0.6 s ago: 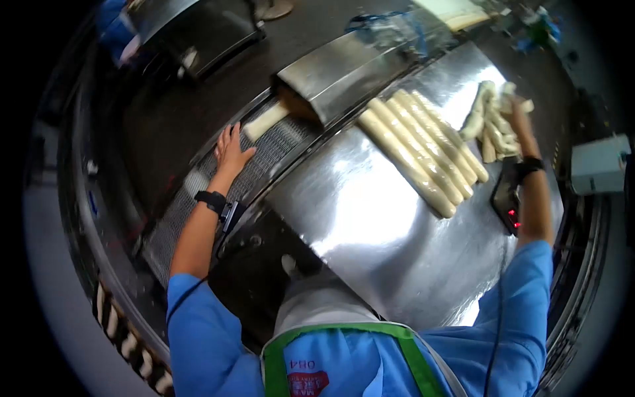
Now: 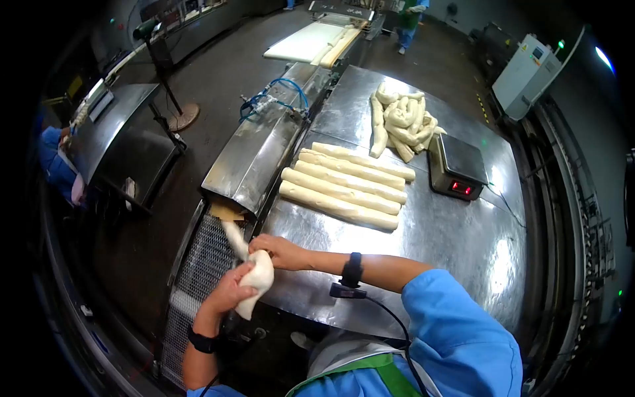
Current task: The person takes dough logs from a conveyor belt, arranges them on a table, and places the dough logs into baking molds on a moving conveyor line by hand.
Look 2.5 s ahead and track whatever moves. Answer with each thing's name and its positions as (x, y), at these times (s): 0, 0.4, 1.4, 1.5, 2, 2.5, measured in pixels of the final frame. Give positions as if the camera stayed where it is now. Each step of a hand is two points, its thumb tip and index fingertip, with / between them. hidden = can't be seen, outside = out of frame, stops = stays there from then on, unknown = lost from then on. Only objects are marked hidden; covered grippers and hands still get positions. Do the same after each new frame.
soft floppy dough log: (256, 273) (350, 146) hidden hidden hidden hidden
long dough log: (338, 207) (338, 207) (316, 231) (309, 244) hidden hidden
long dough log: (340, 193) (340, 193) (330, 220) (321, 232) hidden hidden
left hand: (255, 294)/(260, 270) (295, 256)/(293, 241) (327, 254)/(313, 250) (314, 267)/(304, 262) unknown
right hand: (262, 268)/(250, 250) (363, 146)/(361, 131) (321, 251)/(328, 234) (307, 264)/(315, 244) (210, 303)/(194, 295) outside

